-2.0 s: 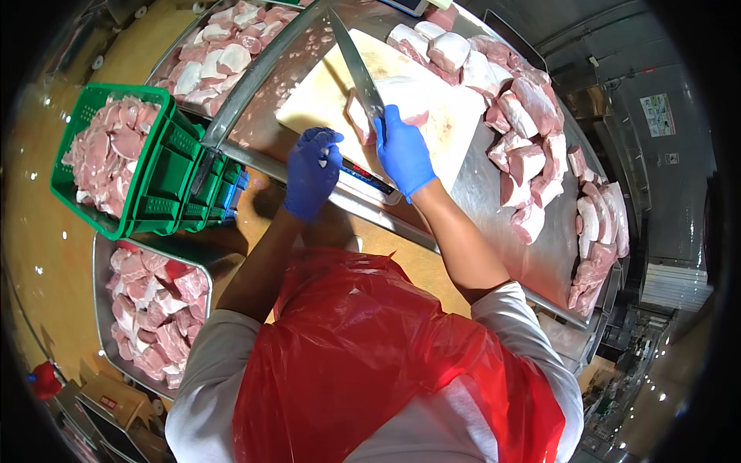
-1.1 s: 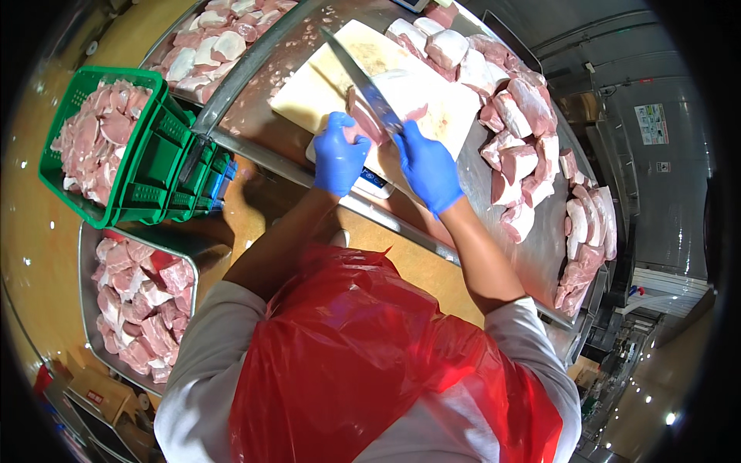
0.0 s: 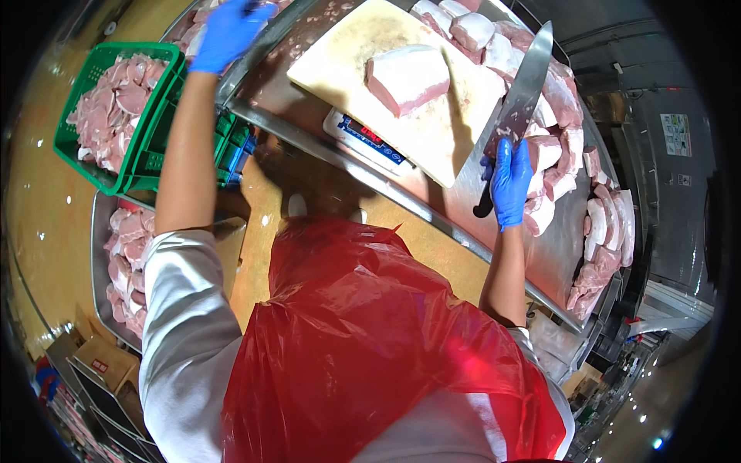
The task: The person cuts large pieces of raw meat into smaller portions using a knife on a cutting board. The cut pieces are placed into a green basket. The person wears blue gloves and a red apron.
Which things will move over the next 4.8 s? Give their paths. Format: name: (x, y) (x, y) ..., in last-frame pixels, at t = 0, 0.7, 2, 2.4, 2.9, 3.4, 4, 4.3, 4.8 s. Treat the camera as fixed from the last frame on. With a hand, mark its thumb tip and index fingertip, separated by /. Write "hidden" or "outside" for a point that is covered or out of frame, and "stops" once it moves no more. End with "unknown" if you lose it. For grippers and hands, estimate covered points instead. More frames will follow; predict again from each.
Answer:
large knife with black handle: (516, 113) (482, 130) (408, 145) (410, 89) (413, 145) (444, 117) (498, 121) (499, 126) (482, 109)
thin pork slice: hidden hidden (376, 94) (376, 88) (370, 109) (423, 65) (168, 72) hidden hidden
left hand: (265, 10)/(257, 4) (379, 89)/(400, 42) (305, 95)/(310, 84) (375, 89)/(375, 77) (364, 96)/(354, 83) (387, 105)/(388, 85) (142, 81)/(150, 70) (133, 81)/(117, 83) (392, 83)/(423, 55)
right hand: (502, 141)/(497, 143) (470, 163)/(470, 166) (423, 184)/(430, 180) (416, 130)/(427, 126) (429, 185)/(435, 176) (444, 165)/(457, 161) (489, 164)/(492, 165) (493, 160)/(492, 159) (476, 149)/(479, 150)

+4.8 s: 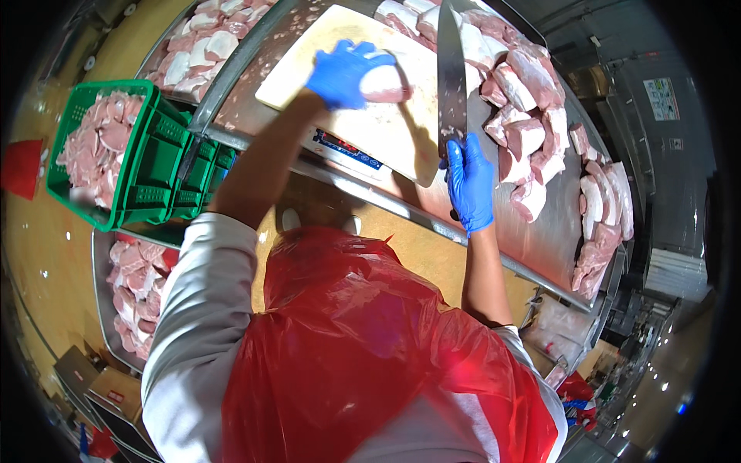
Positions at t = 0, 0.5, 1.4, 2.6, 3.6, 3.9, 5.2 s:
large knife with black handle: (452, 104) (360, 90) (400, 128) (411, 71) (510, 231) (487, 260) (499, 207)
fat-capped pork loin chunk: (376, 79) (361, 73) (361, 73) (360, 77) (464, 77) stops
fat-capped pork loin chunk: hidden hidden hidden hidden (501, 50) (535, 73) (412, 83)
small pork trimming: hidden (326, 76) (257, 102) hidden hidden hidden hidden
left hand: (362, 91)/(389, 58) (331, 95)/(327, 99) (250, 104)/(253, 107) (352, 77)/(348, 46) (465, 75)/(464, 58) (514, 98)/(539, 79) (372, 92)/(413, 100)
right hand: (450, 145)/(454, 146) (379, 126)/(384, 122) (418, 174)/(429, 169) (408, 77)/(396, 77) (496, 247)/(490, 241) (475, 275)/(470, 273) (489, 229)/(485, 223)

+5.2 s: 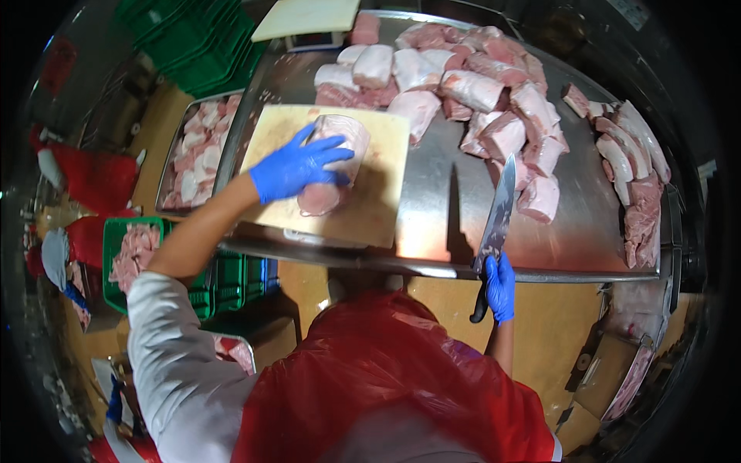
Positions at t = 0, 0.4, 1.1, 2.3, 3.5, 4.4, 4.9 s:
large knife with black handle: (496, 231) (429, 168) (356, 159) (410, 228) (396, 240) (447, 220) (370, 181)
fat-capped pork loin chunk: (332, 162) (308, 164) (299, 175) (308, 164) (326, 160) (300, 180) (303, 181)
broad pork slice: hidden hidden hidden (300, 194) (170, 239) hidden hidden
left hand: (311, 181)/(345, 174) (335, 198)/(315, 162) (250, 200)/(250, 190) (293, 194)/(277, 180) (148, 253)/(145, 246) (322, 205)/(339, 194) (318, 211)/(313, 205)
right hand: (489, 259)/(486, 254) (431, 202)/(430, 206) (365, 195)/(376, 184) (449, 251)/(450, 239) (418, 281)/(425, 271) (440, 258)/(448, 254) (391, 223)/(394, 212)

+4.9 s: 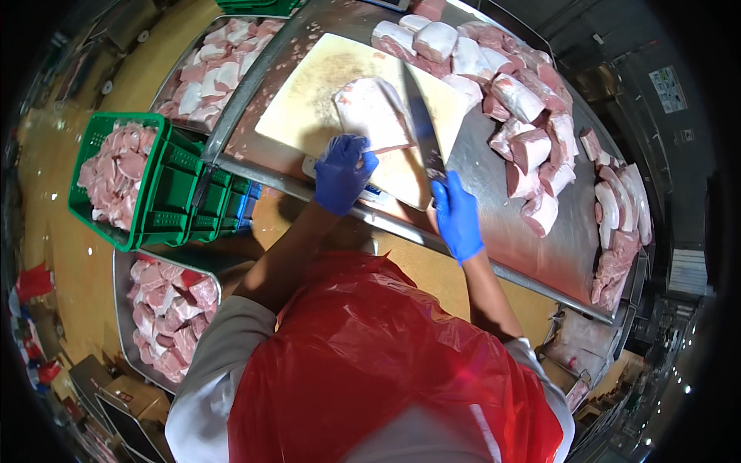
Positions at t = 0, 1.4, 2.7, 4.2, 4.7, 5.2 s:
large knife with black handle: (427, 141) (464, 187) (375, 116) (438, 199) (349, 108) (406, 191)
thin pork slice: hidden hidden (352, 132) (335, 140) (342, 138) (326, 132)
left hand: (367, 153)/(367, 144) (310, 162)/(305, 158) (347, 129)/(339, 128) (311, 139)/(303, 138) (344, 148)/(327, 145) (324, 132)/(311, 128)
right hand: (436, 188)/(441, 178) (503, 209)/(495, 197) (394, 152)/(402, 147) (468, 230)/(472, 220) (360, 141)/(367, 134) (423, 231)/(431, 222)

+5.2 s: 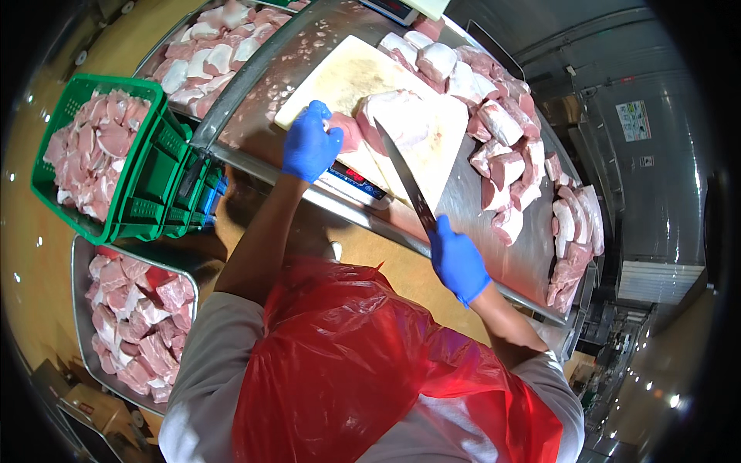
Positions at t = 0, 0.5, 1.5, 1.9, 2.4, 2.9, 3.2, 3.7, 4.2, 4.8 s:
large knife with black handle: (417, 197) (392, 178) (473, 190) (466, 212) (432, 157) (366, 111) (442, 160) (425, 158) (365, 122) (363, 127)
fat-capped pork loin chunk: (395, 120) (395, 120) (397, 130) (386, 120) (380, 111) stops
thin pork slice: (344, 132) (312, 133) hidden hidden hidden hidden hidden hidden hidden hidden
small pork trimming: hidden hidden hidden hidden hidden hidden hidden hidden (362, 130) (350, 143)
left hand: (342, 132)/(328, 125) (312, 129)/(307, 127) (391, 138)/(415, 115) (380, 126)/(387, 105) (369, 136)/(382, 117) (348, 181)/(355, 170) (326, 180)/(331, 169) (374, 149)/(378, 144) (370, 150)/(369, 151) (332, 150)/(330, 150)
right hand: (431, 233)/(438, 226) (415, 216)/(417, 206) (464, 215)/(464, 212) (457, 235)/(456, 238) (440, 190)/(443, 188) (398, 138)/(400, 130) (470, 174)/(470, 167) (449, 182)/(455, 179) (393, 154)/(393, 145) (396, 162)/(396, 153)

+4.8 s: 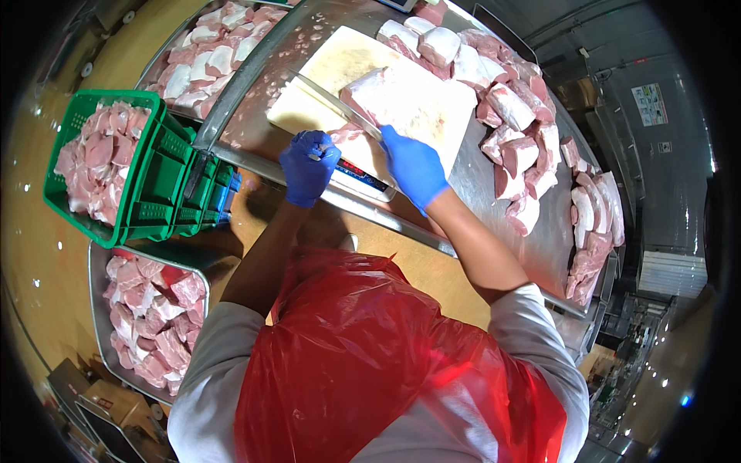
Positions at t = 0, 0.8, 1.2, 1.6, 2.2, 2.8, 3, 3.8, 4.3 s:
large knife with black handle: (358, 119) (438, 133) (388, 83) (416, 177) (377, 82) (405, 149) (368, 86) (428, 160) (471, 158)
thin pork slice: hidden hidden hidden hidden (354, 103) (339, 108) (344, 113) (242, 104) hidden
left hand: (327, 144)/(326, 144) (204, 101)/(203, 81) (346, 141)/(352, 123) (292, 134)/(293, 123) (353, 112)/(348, 113) (339, 109)/(333, 98) (343, 125)/(336, 121) (209, 103)/(206, 101) (192, 94)/(191, 75)
right hand: (395, 153)/(394, 143) (434, 166)/(436, 166) (395, 113)/(401, 109) (433, 206)/(440, 200) (384, 124)/(393, 118) (415, 188)/(423, 181) (367, 117)/(381, 115) (434, 203)/(443, 200) (464, 180)/(460, 179)

